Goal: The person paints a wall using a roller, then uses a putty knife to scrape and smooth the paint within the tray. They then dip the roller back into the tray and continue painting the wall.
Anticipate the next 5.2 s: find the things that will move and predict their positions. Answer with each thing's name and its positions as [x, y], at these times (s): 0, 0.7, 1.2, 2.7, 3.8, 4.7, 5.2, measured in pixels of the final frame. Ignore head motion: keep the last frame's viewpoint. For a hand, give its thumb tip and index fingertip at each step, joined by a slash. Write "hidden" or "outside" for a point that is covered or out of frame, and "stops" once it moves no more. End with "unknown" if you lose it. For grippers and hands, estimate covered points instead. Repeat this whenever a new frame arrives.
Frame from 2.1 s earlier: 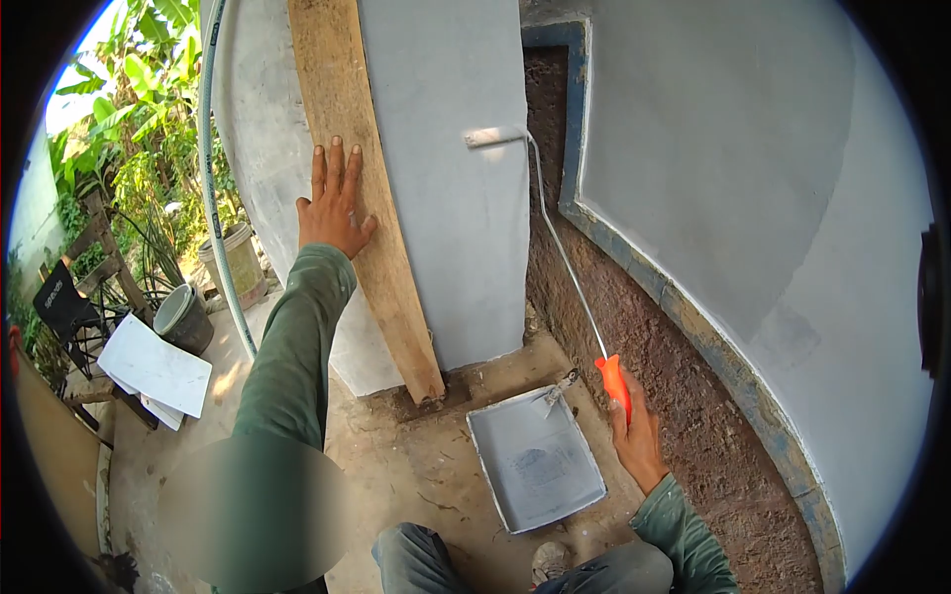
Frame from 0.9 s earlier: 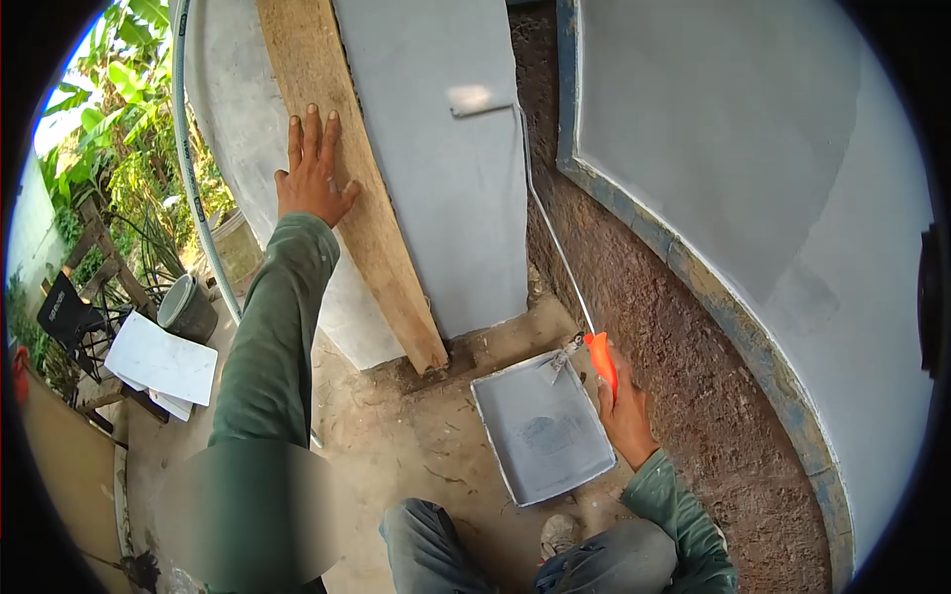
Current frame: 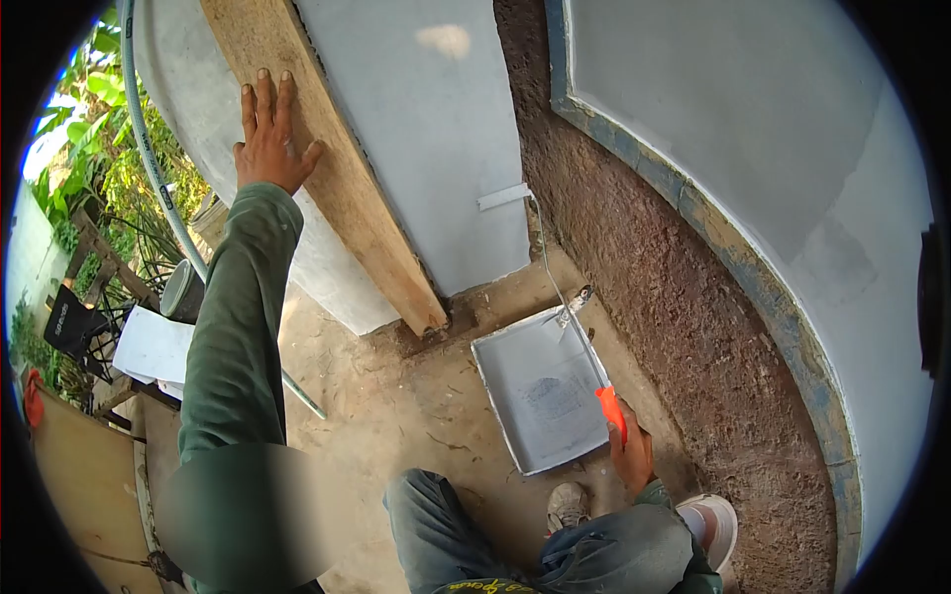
paint roller with orange handle: [608, 399] [612, 332] [595, 404] [588, 37] outside [531, 16] hidden
right hand: [613, 426]/[620, 398] [618, 368]/[627, 336] [602, 429]/[608, 403] [612, 88]/[615, 46] [684, 38]/outside [555, 65]/[569, 19] unknown

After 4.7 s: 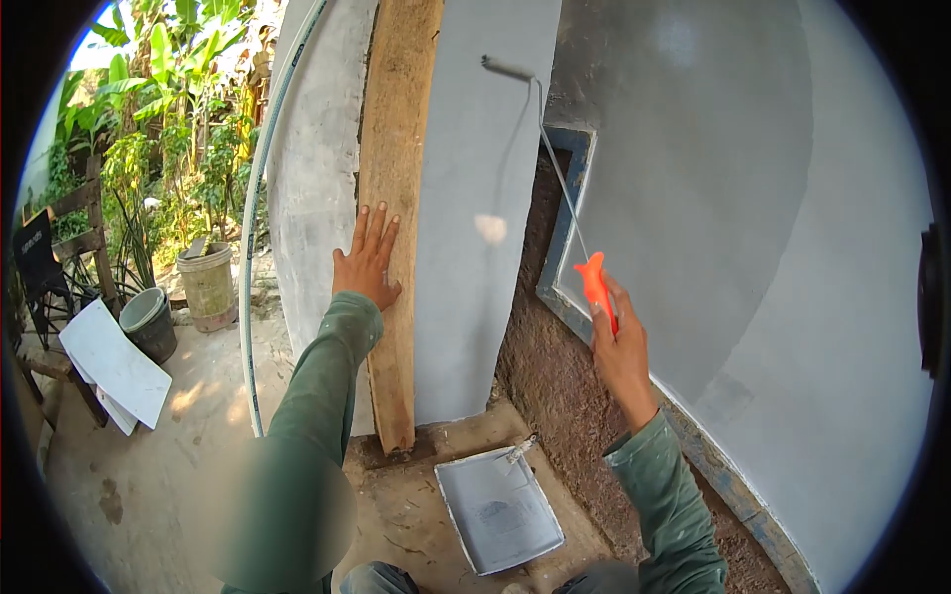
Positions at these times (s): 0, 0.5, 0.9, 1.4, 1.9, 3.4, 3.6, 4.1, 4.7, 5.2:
paint roller with orange handle: [591, 273] [608, 90] [618, 67] [632, 167] [609, 333] [599, 382] [584, 430] [581, 497] [633, 523] [497, 537]
right hand: [598, 306]/[605, 277] [619, 113]/[620, 99] [623, 82]/[628, 73] [640, 190]/[641, 174] [616, 361]/[621, 334] [603, 410]/[609, 387] [589, 454]/[596, 430] [590, 518]/[593, 496] [659, 536]/[653, 511] [537, 549]/[539, 531]

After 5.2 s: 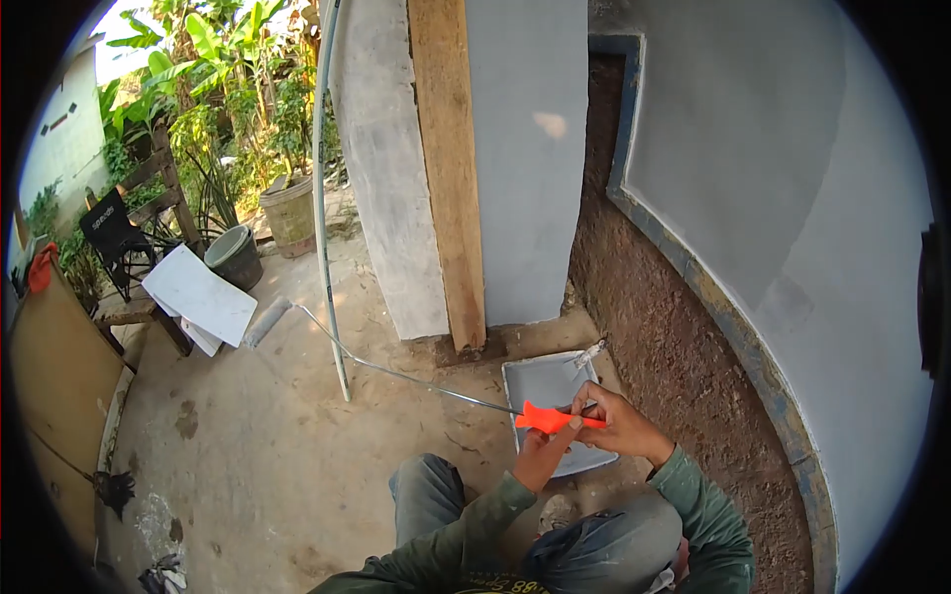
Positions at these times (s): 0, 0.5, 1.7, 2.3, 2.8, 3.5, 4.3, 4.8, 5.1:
paint roller with orange handle: [535, 417] [490, 435] [417, 459] stops
paint-covered putty knife: [585, 356] [585, 356] [583, 355] [592, 373] [561, 383] [548, 373] [591, 379] [554, 387] [542, 386]
left hand: [572, 420]/[578, 414] [518, 430]/[518, 431] [437, 449]/[436, 459] stops
right hand: [572, 436]/[576, 415] [551, 450]/[555, 446] [593, 354]/[601, 350] [602, 367]/[611, 369] [573, 383]/[576, 389] [567, 377]/[567, 382] [603, 381]/[607, 384] [568, 388]/[569, 393] [556, 387]/[556, 393]

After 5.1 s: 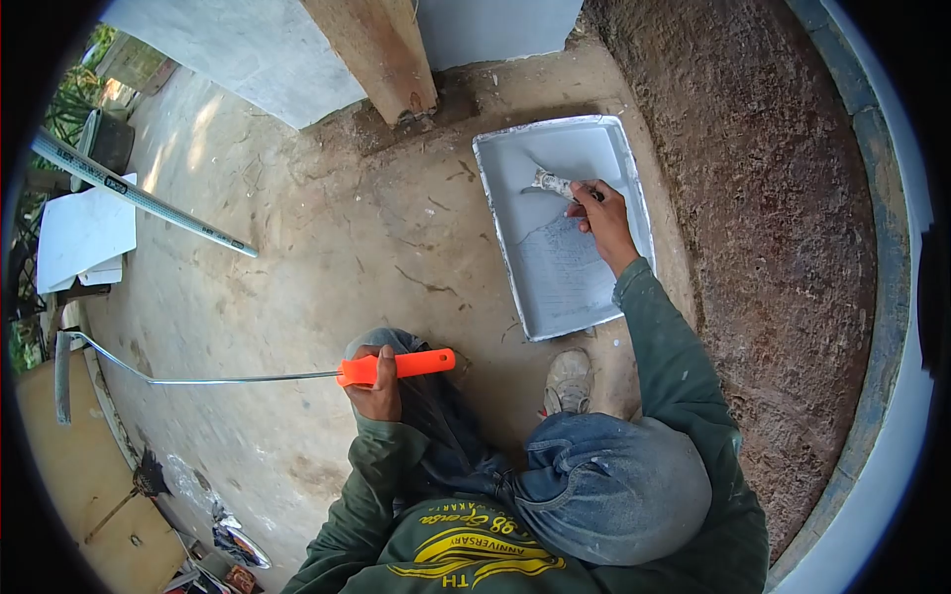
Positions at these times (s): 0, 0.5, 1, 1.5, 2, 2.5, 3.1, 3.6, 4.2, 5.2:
paint-covered putty knife: [550, 181] [584, 165] [636, 166] [592, 187] [547, 186] [585, 163] [644, 178] [575, 188] [563, 179] [619, 192]
right hand: [574, 184]/[572, 190] [616, 179]/[614, 180] [659, 178]/[664, 175] [616, 195]/[615, 201] [572, 191]/[570, 194] [618, 180]/[615, 179] [668, 179]/[673, 184] [598, 192]/[596, 198] [590, 192]/[587, 196] [638, 203]/[635, 207]

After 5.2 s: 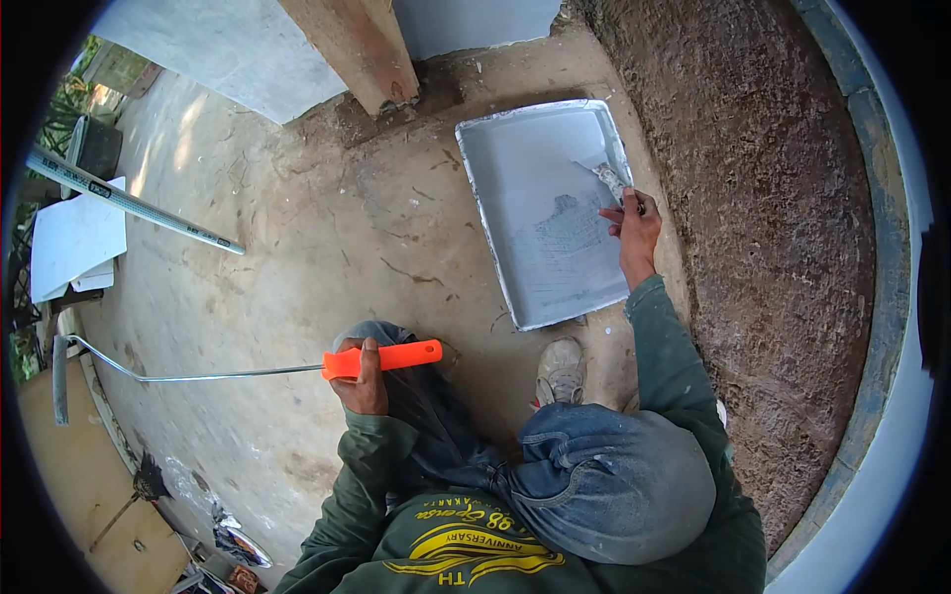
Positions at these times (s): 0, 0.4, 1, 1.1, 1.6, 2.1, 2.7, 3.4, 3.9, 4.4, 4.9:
paint-covered putty knife: [608, 177] [588, 163] [615, 151] [616, 152] [590, 191] [561, 171] [579, 156] [575, 185] [544, 177] [579, 145] [625, 145]
right hand: [627, 188]/[624, 192] [606, 179]/[603, 177] [638, 187]/[641, 173] [642, 189]/[643, 176] [613, 202]/[609, 202] [581, 186]/[577, 182] [610, 187]/[609, 174] [600, 195]/[594, 195] [566, 189]/[562, 185] [611, 174]/[609, 160] [652, 188]/[656, 165]

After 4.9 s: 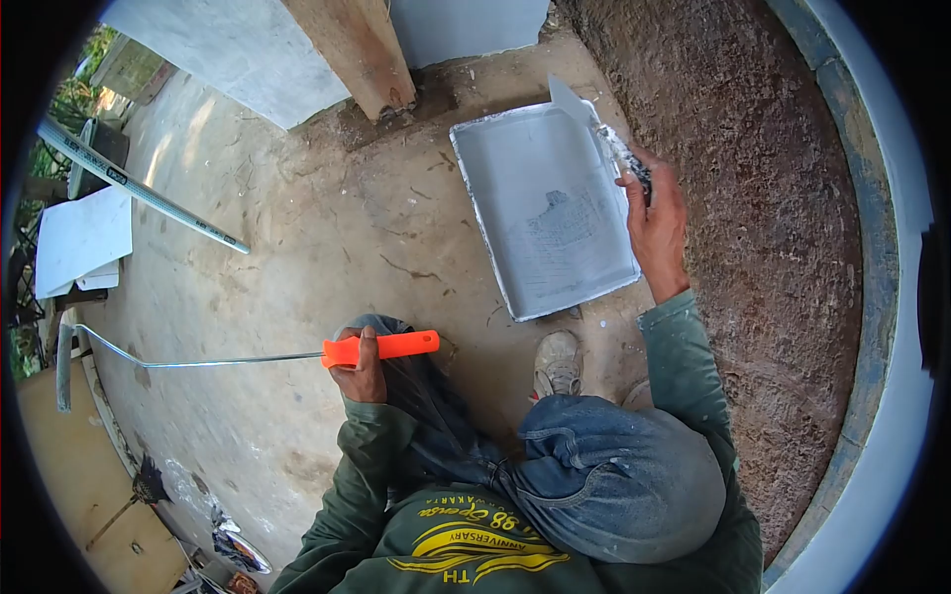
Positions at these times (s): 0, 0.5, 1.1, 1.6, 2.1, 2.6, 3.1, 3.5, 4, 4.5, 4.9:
paint roller with orange handle: [339, 352] [340, 351] [339, 354] [340, 366] [383, 402] [409, 411] [560, 393] [713, 380] [784, 464] [696, 516] [672, 544]
paint-covered putty knife: [605, 135] [621, 181] [644, 178] [626, 253] [628, 230] [622, 271] stops
left hand: [367, 326]/[371, 341] [367, 325]/[370, 339] [362, 328]/[366, 338] [363, 340]/[366, 351] [420, 377]/[418, 382] [455, 392]/[447, 393] [612, 391]/[597, 391] [736, 415]/[717, 394] [585, 371]/[567, 352] [488, 291]/[483, 291] [493, 294]/[497, 291]
right hand: [632, 173]/[634, 151] [640, 199]/[643, 196] [664, 205]/[671, 193] [663, 251]/[655, 254] [659, 242]/[653, 242] [654, 263]/[648, 260] [659, 389]/[660, 337] [689, 418]/[705, 392] [779, 509]/[767, 489] [696, 556]/[712, 521] [681, 577]/[691, 539]

